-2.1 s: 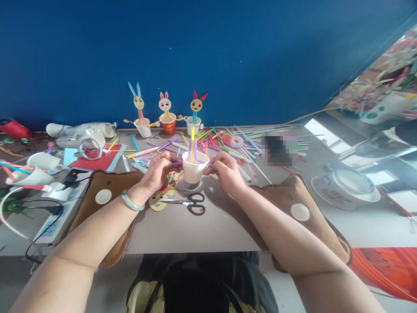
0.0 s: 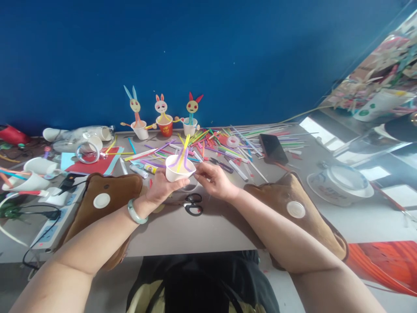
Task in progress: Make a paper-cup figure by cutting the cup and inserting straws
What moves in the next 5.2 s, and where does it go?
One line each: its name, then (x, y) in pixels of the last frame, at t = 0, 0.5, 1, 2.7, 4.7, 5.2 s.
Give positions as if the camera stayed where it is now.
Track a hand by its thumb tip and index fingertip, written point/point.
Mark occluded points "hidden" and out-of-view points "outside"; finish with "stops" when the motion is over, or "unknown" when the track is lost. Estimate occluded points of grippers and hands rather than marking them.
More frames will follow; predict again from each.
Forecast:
white paper cup with yellow and purple straws: (180, 169) (181, 169) (181, 173) (191, 180) (189, 175) (183, 166)
left hand: (190, 180)/(187, 172) (189, 182)/(188, 173) (187, 186)/(187, 171) (196, 199)/(200, 185) (195, 191)/(195, 177) (192, 174)/(191, 168)
right hand: (196, 176)/(198, 179) (195, 172)/(193, 172) (196, 175)/(193, 175) (188, 180)/(188, 179) (192, 178)/(191, 165) (196, 166)/(195, 163)

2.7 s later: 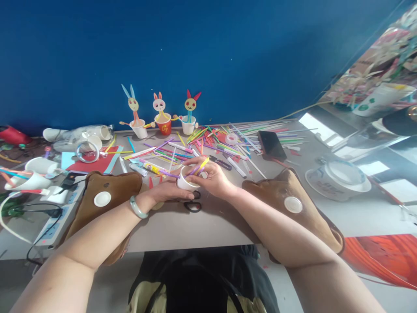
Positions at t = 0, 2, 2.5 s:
white paper cup with yellow and purple straws: (190, 177) (188, 172) (182, 164)
left hand: (194, 195)/(198, 182) (194, 187)/(193, 174) (190, 171)/(190, 165)
right hand: (186, 177)/(187, 176) (190, 175)/(189, 162) (195, 164)/(194, 160)

